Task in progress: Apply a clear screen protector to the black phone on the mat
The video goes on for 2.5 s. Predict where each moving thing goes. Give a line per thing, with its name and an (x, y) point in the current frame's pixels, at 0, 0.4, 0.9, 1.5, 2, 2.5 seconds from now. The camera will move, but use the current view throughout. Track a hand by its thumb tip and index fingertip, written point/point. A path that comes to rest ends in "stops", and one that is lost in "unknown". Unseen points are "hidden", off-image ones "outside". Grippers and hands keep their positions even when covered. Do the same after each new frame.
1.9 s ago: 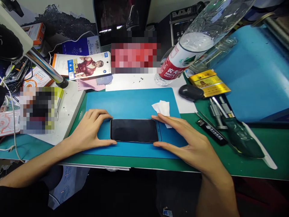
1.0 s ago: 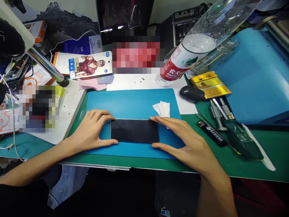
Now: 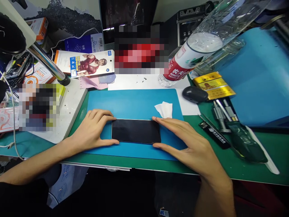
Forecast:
left hand: (119, 142)/(115, 120) (119, 141)/(114, 120) (119, 142)/(115, 120) (118, 141)/(117, 121) (117, 144)/(119, 130) (117, 142)/(119, 134)
right hand: (155, 140)/(156, 119) (155, 140)/(156, 118) (155, 140)/(157, 118) (154, 140)/(156, 117) (153, 140)/(153, 118) (211, 113)/(219, 88)

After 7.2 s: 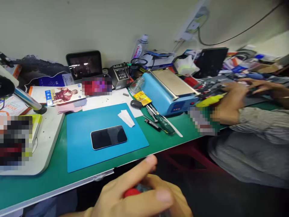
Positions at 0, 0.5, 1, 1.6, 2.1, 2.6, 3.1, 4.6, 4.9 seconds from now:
large water bottle with red cap and label: (142, 200) (148, 205) (172, 139) (132, 74) (133, 78) stops
folded white wipe: (126, 118) (126, 118) (126, 118) (126, 118) (126, 118) (127, 119) (119, 134) (111, 138) (117, 130)
left hand: outside/(172, 195) outside (116, 171)/(120, 144) (102, 151)/(97, 139) (102, 149)/(97, 138) (102, 149)/(98, 137) (102, 150)/(98, 136) (103, 149)/(99, 130) (102, 149)/(99, 131)

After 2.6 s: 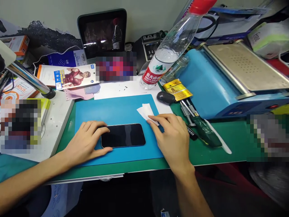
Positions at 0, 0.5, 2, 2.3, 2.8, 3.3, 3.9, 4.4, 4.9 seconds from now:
folded white wipe: (147, 113) (133, 132) (123, 135) (132, 128) (136, 128) (134, 125) (142, 130) (128, 126) (133, 125)
left hand: (110, 147)/(108, 131) (111, 147)/(108, 131) (112, 148)/(110, 125) stops
right hand: (151, 120)/(149, 116) (131, 152)/(128, 138) (111, 165)/(117, 140) (114, 151)/(124, 129) (123, 149)/(130, 129) (122, 148)/(126, 127) (137, 149)/(139, 130) (122, 146)/(124, 127) (126, 146)/(124, 127)

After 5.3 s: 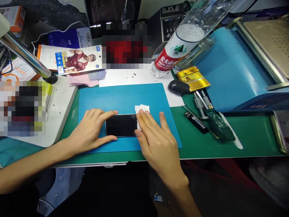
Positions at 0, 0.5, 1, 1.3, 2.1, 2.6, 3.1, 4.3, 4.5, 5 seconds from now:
folded white wipe: (142, 113) (132, 126) (130, 126) (144, 125) (129, 115) (135, 116) (137, 114) (167, 115) (170, 116) (170, 116)
left hand: (117, 138)/(116, 113) (118, 138)/(117, 113) (117, 137)/(117, 113) (118, 138)/(117, 114) (117, 138)/(117, 114) (118, 138)/(117, 114) (118, 139)/(118, 114) (111, 134)/(115, 121) (107, 134)/(115, 124) (106, 136)/(116, 125)
right hand: (132, 133)/(133, 116) (126, 151)/(130, 131) (123, 150)/(125, 132) (131, 147)/(136, 129) (119, 140)/(124, 118) (121, 140)/(128, 120) (124, 136)/(130, 118) (161, 119)/(162, 106) (153, 126)/(152, 113) (139, 129)/(138, 115)

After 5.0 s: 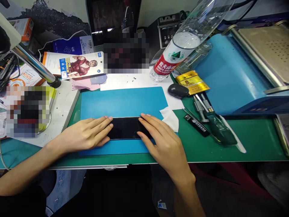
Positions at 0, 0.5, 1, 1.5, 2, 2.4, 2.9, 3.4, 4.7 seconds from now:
left hand: (107, 137)/(117, 127) (107, 138)/(117, 127) (106, 138)/(117, 132) (103, 139)/(114, 134) stops

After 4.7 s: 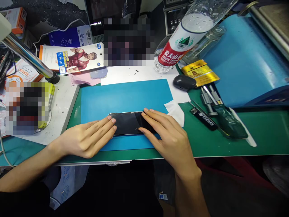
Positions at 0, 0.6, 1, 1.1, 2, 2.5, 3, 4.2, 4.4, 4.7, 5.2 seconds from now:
clear screen protector: (131, 123) (133, 122) (134, 122) (134, 122) (138, 121) (137, 122) (136, 123) (134, 124) (134, 124) (134, 124) (136, 129)
left hand: (106, 135)/(116, 130) (106, 135)/(115, 130) (106, 134)/(116, 130) (106, 134)/(115, 129) (118, 137)/(119, 105) (118, 136)/(118, 109) (118, 137)/(118, 107) (119, 140)/(117, 110) (119, 140)/(115, 114) (119, 137)/(114, 114) (121, 146)/(132, 119)
right hand: (142, 128)/(141, 113) (136, 133)/(143, 112) (141, 132)/(144, 111) (143, 131)/(145, 110) (145, 129)/(148, 106) (146, 133)/(155, 104) (150, 132)/(160, 102) (147, 132)/(153, 106) (147, 132)/(154, 105) (147, 132)/(154, 106) (148, 139)/(162, 109)

